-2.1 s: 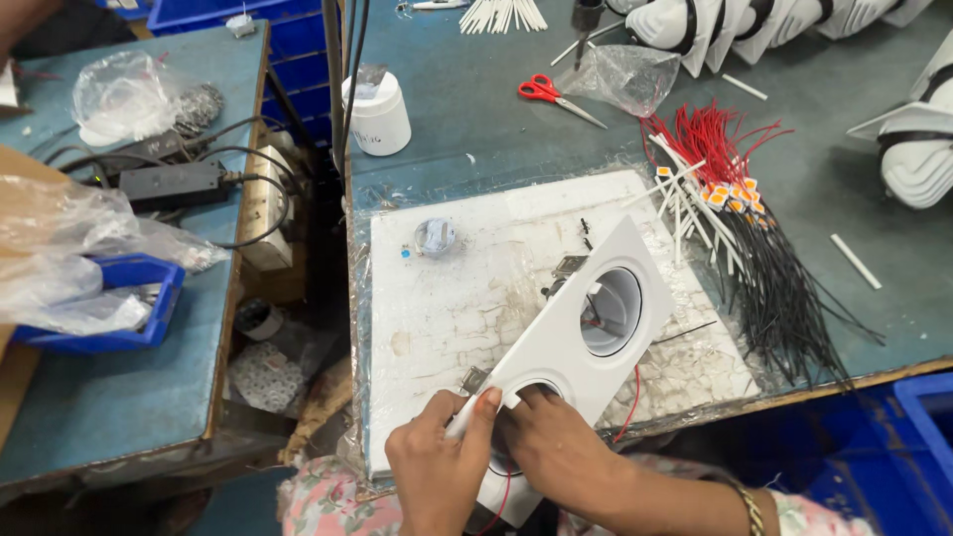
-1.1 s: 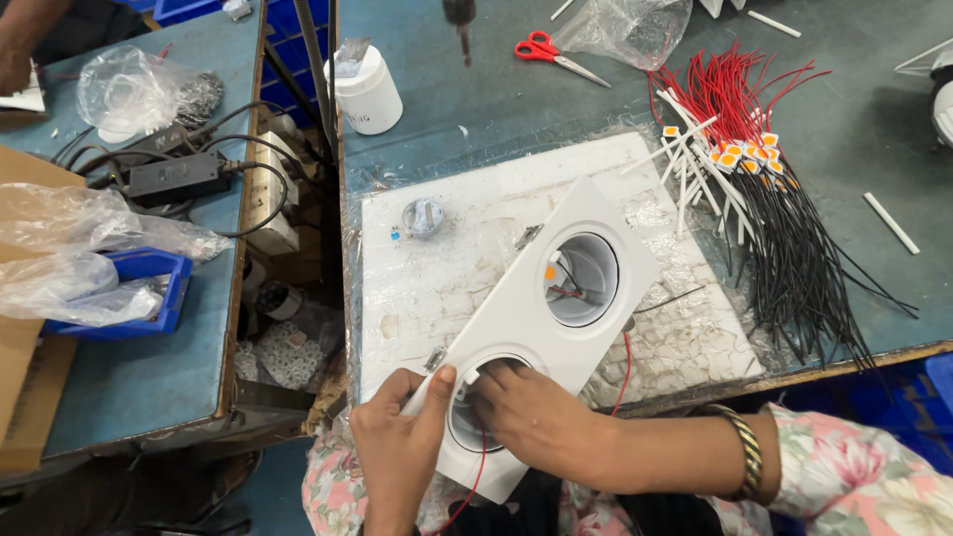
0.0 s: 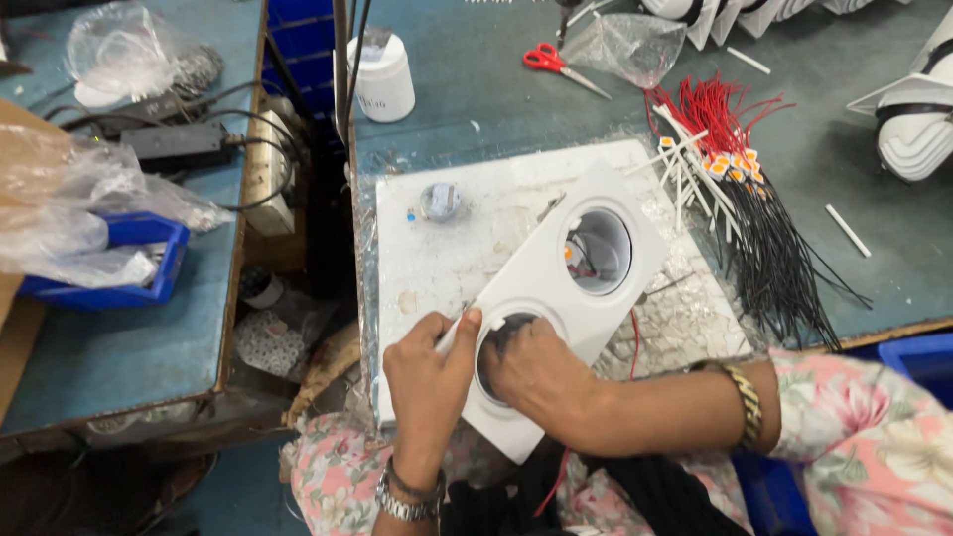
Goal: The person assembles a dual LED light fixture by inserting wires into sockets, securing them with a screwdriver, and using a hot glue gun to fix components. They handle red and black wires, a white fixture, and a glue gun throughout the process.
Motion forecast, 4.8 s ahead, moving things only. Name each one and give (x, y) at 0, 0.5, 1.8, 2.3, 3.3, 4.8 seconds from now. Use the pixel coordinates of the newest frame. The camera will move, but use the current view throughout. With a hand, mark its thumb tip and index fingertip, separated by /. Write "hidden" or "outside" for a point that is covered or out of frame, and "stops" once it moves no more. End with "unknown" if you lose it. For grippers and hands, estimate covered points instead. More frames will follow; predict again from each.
white dual LED light fixture: (554, 305) (545, 297) (521, 301) (514, 302) (510, 295) (504, 279)
LED chip with red and black wires: (495, 358) (487, 341) (492, 340) (505, 346) (466, 339) (463, 328)
left hand: (473, 313)/(455, 342) (457, 299)/(444, 325) (450, 302)/(439, 331) (453, 303)/(442, 329) (423, 288)/(415, 318) (415, 280)/(394, 318)
right hand: (520, 374)/(512, 356) (646, 363)/(617, 346) (505, 352)/(492, 347) (513, 355)/(500, 352) (497, 367)/(493, 359) (519, 398)/(515, 382)

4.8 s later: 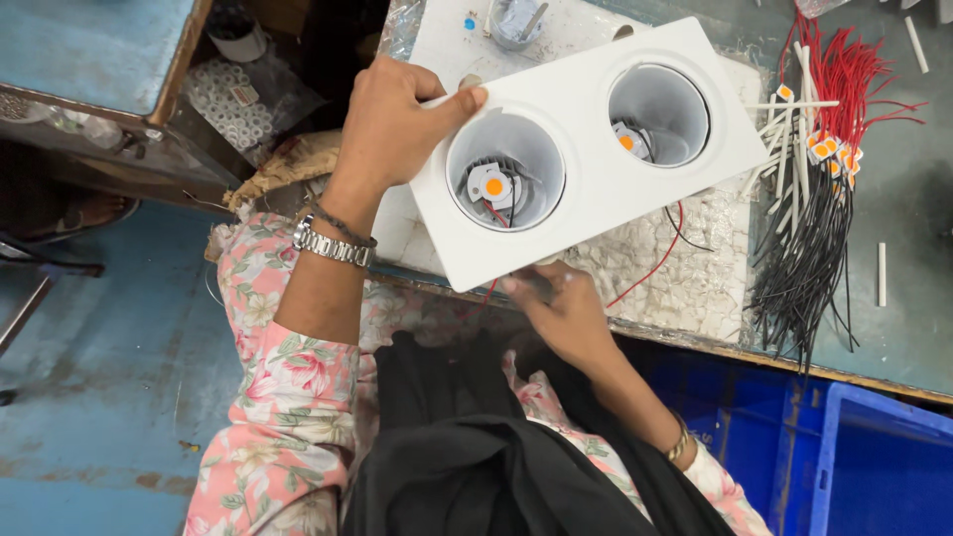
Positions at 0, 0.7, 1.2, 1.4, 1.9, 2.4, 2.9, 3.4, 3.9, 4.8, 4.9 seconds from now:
white dual LED light fixture: (584, 149) (605, 242) (611, 198) (627, 142) stops
LED chip with red and black wires: (493, 186) (524, 216) (514, 203) (511, 236) (510, 263) (489, 257) (501, 264) (514, 275) (558, 272) (564, 248) (565, 248)
thin white sleeve tube: hidden hidden hidden hidden hidden hidden (773, 140) (817, 279) (596, 334) (583, 326) (584, 326)
left hand: (478, 96)/(429, 129) (546, 167)/(510, 151) (543, 111)/(493, 113) (513, 21)/(496, 17) (505, 249)/(510, 246) (483, 246)/(490, 245) (495, 251)/(503, 250) (516, 271)/(523, 275) (557, 265)/(552, 270) (563, 245)/(560, 238) (563, 246)/(560, 239)
right hand: (514, 286)/(516, 270) (528, 321)/(518, 311) (528, 283)/(515, 280) (523, 259)/(508, 271) (520, 305)/(505, 311) (866, 412)/(833, 404) (786, 113)/(782, 102) (827, 274)/(790, 260) (612, 340)/(608, 320) (591, 336)/(589, 324) (592, 336)/(589, 323)

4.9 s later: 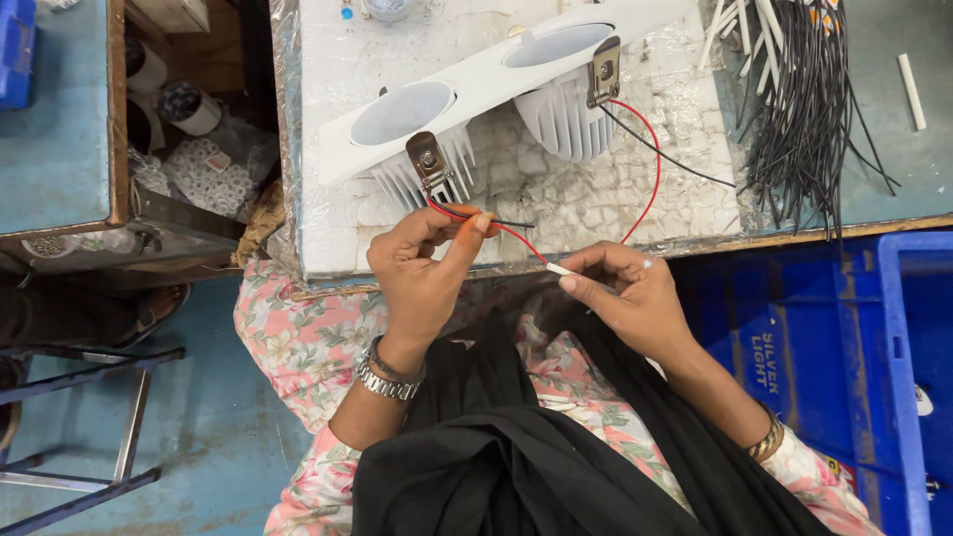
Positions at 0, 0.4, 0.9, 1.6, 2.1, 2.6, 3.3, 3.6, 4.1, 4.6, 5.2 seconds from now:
white dual LED light fixture: (484, 89) (484, 89) (484, 89) (484, 89) (484, 89) (484, 89) (486, 82) (479, 91) (504, 83) (495, 69) (480, 73)
LED chip with red and black wires: (484, 220) (483, 228) (487, 232) (481, 229) (479, 228) (427, 203) hidden hidden hidden hidden hidden
thin white sleeve tube: (566, 272) (562, 264) (559, 256) (553, 256) (536, 252) (424, 202) (500, 202) (534, 202) stops
left hand: (479, 220)/(475, 213) (487, 228)/(484, 224) (493, 233)/(490, 230) (488, 231)/(487, 227) (514, 239)/(516, 231) (399, 214)/(443, 211) (381, 184)/(366, 156) (396, 183)/(373, 150) (469, 185)/(440, 145) (444, 155)/(422, 114) (403, 164)/(395, 126)
right hand: (568, 284)/(564, 271) (564, 275)/(561, 265) (563, 268)/(560, 254) (562, 268)/(561, 255) (555, 259)/(556, 245) (460, 221)/(470, 209) (426, 219)/(451, 217) (488, 195)/(489, 166) (436, 213)/(479, 119) (450, 185)/(438, 140) (497, 327)/(487, 317)

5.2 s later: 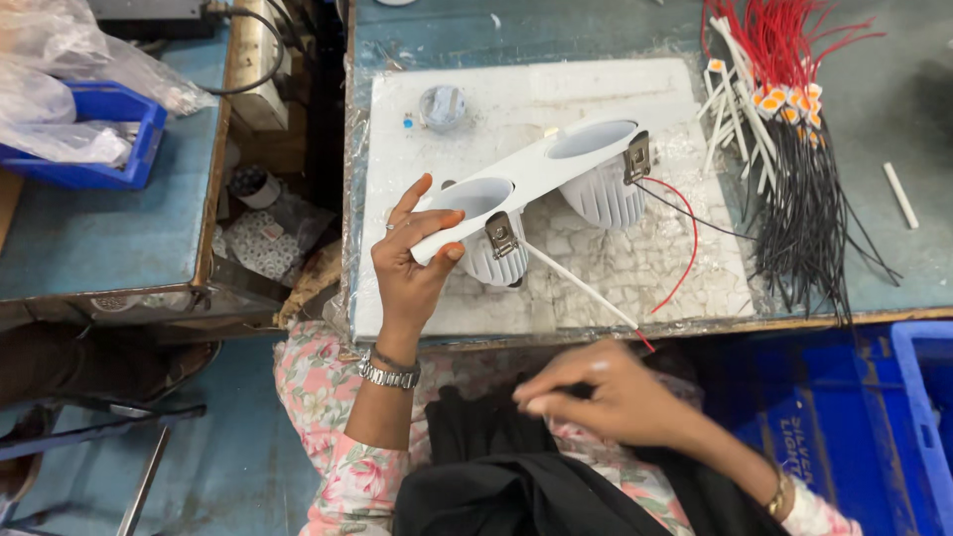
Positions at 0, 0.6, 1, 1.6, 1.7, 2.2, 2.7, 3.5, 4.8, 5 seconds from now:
white dual LED light fixture: (533, 179) (544, 180) (550, 179) (543, 174) (541, 172) (535, 172) (533, 174) (535, 171) (566, 224) (564, 229)
thin white sleeve tube: (581, 284) (634, 243) (729, 239) (705, 229) (697, 221) (649, 231) hidden hidden (579, 325) (607, 331)
left hand: (467, 244)/(459, 214) (473, 255)/(461, 224) (472, 253)/(464, 225) (473, 244)/(460, 220) (473, 247)/(460, 220) (472, 250)/(457, 223) (471, 243)/(457, 223) (471, 236)/(459, 216) (506, 276)/(496, 273) (502, 274)/(498, 273)
right hand: (538, 385)/(527, 377) (554, 254)/(545, 245) (553, 254)/(546, 241) (556, 252)/(540, 237) (555, 249)/(541, 237) (534, 244)/(533, 234) (528, 244)/(538, 244) (528, 243)/(538, 247) (578, 336)/(568, 342) (621, 361)/(606, 367)

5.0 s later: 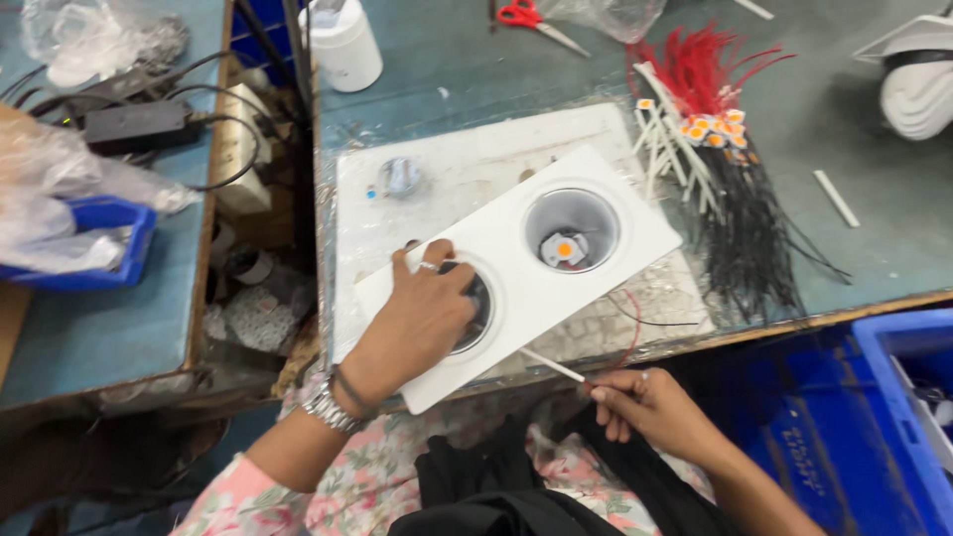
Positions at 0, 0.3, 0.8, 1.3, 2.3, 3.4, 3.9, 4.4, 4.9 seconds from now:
white dual LED light fixture: (515, 271) (518, 278) (528, 285) (474, 270) (484, 267) (502, 272) (509, 292) (507, 259) (519, 229)
LED chip with red and black wires: (564, 250) (564, 250) (564, 250) (564, 250) (564, 250) (595, 282) (577, 295) (576, 272) (620, 324)
thin white sleeve tube: (554, 365) (578, 376) (541, 292) stops
left hand: (458, 320)/(454, 319) (456, 321)/(454, 328) (541, 233)/(512, 178) (534, 184)/(496, 220) (566, 211)/(523, 215) (581, 229)/(536, 222) (593, 248)/(545, 225) (587, 225)/(551, 198) (633, 347)/(627, 348)
right hand: (594, 392)/(583, 399) (615, 418)/(603, 425) (577, 431)/(579, 428) (670, 382)/(664, 361) (556, 297)/(565, 272) (586, 344)/(605, 317) (601, 348)/(575, 357) (591, 321)/(576, 322) (635, 371)/(618, 377)

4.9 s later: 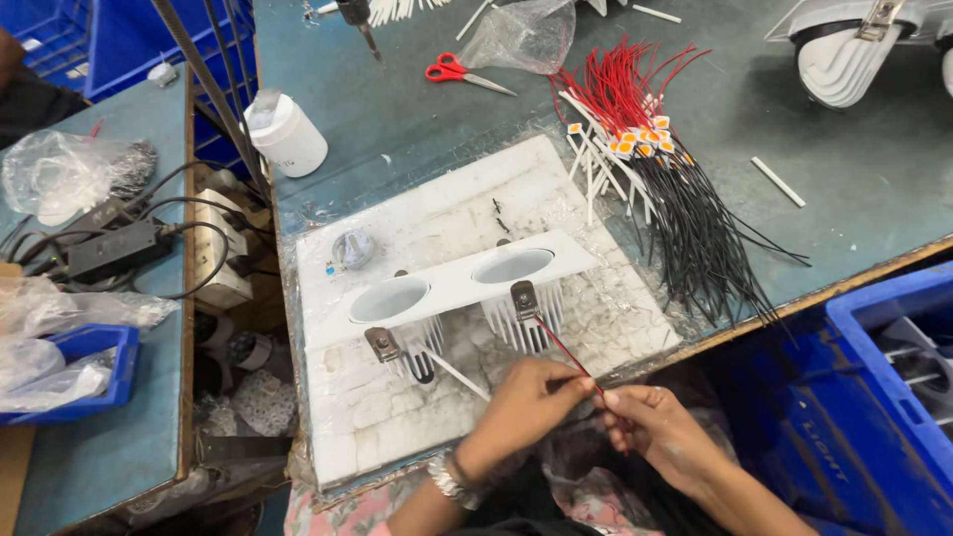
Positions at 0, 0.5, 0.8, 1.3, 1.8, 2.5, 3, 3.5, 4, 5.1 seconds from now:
LED chip with red and black wires: (573, 357) (565, 352) (560, 341) (558, 343) (544, 343) (548, 338) (551, 351) (578, 345) (572, 315) hidden
thin white sleeve tube: hidden hidden (587, 172) (601, 182) (644, 337) (621, 364) (623, 362) (660, 348) (682, 328) (594, 372)
left hand: (586, 381)/(585, 381) (589, 377)/(590, 387) (587, 373)/(583, 377) (593, 382)/(592, 383) (549, 338)/(550, 339) (563, 338)/(558, 326) (583, 358)/(578, 349) (618, 357)/(632, 350) (590, 309)/(650, 302) (449, 320)/(455, 291)
right hand: (610, 396)/(595, 405) (668, 312)/(667, 314) (600, 146)/(601, 146) (592, 158)/(585, 141) (645, 340)/(629, 332) (624, 372)/(611, 363) (629, 370)/(614, 359) (673, 351)/(664, 339) (636, 326)/(632, 310) (544, 351)/(574, 263)

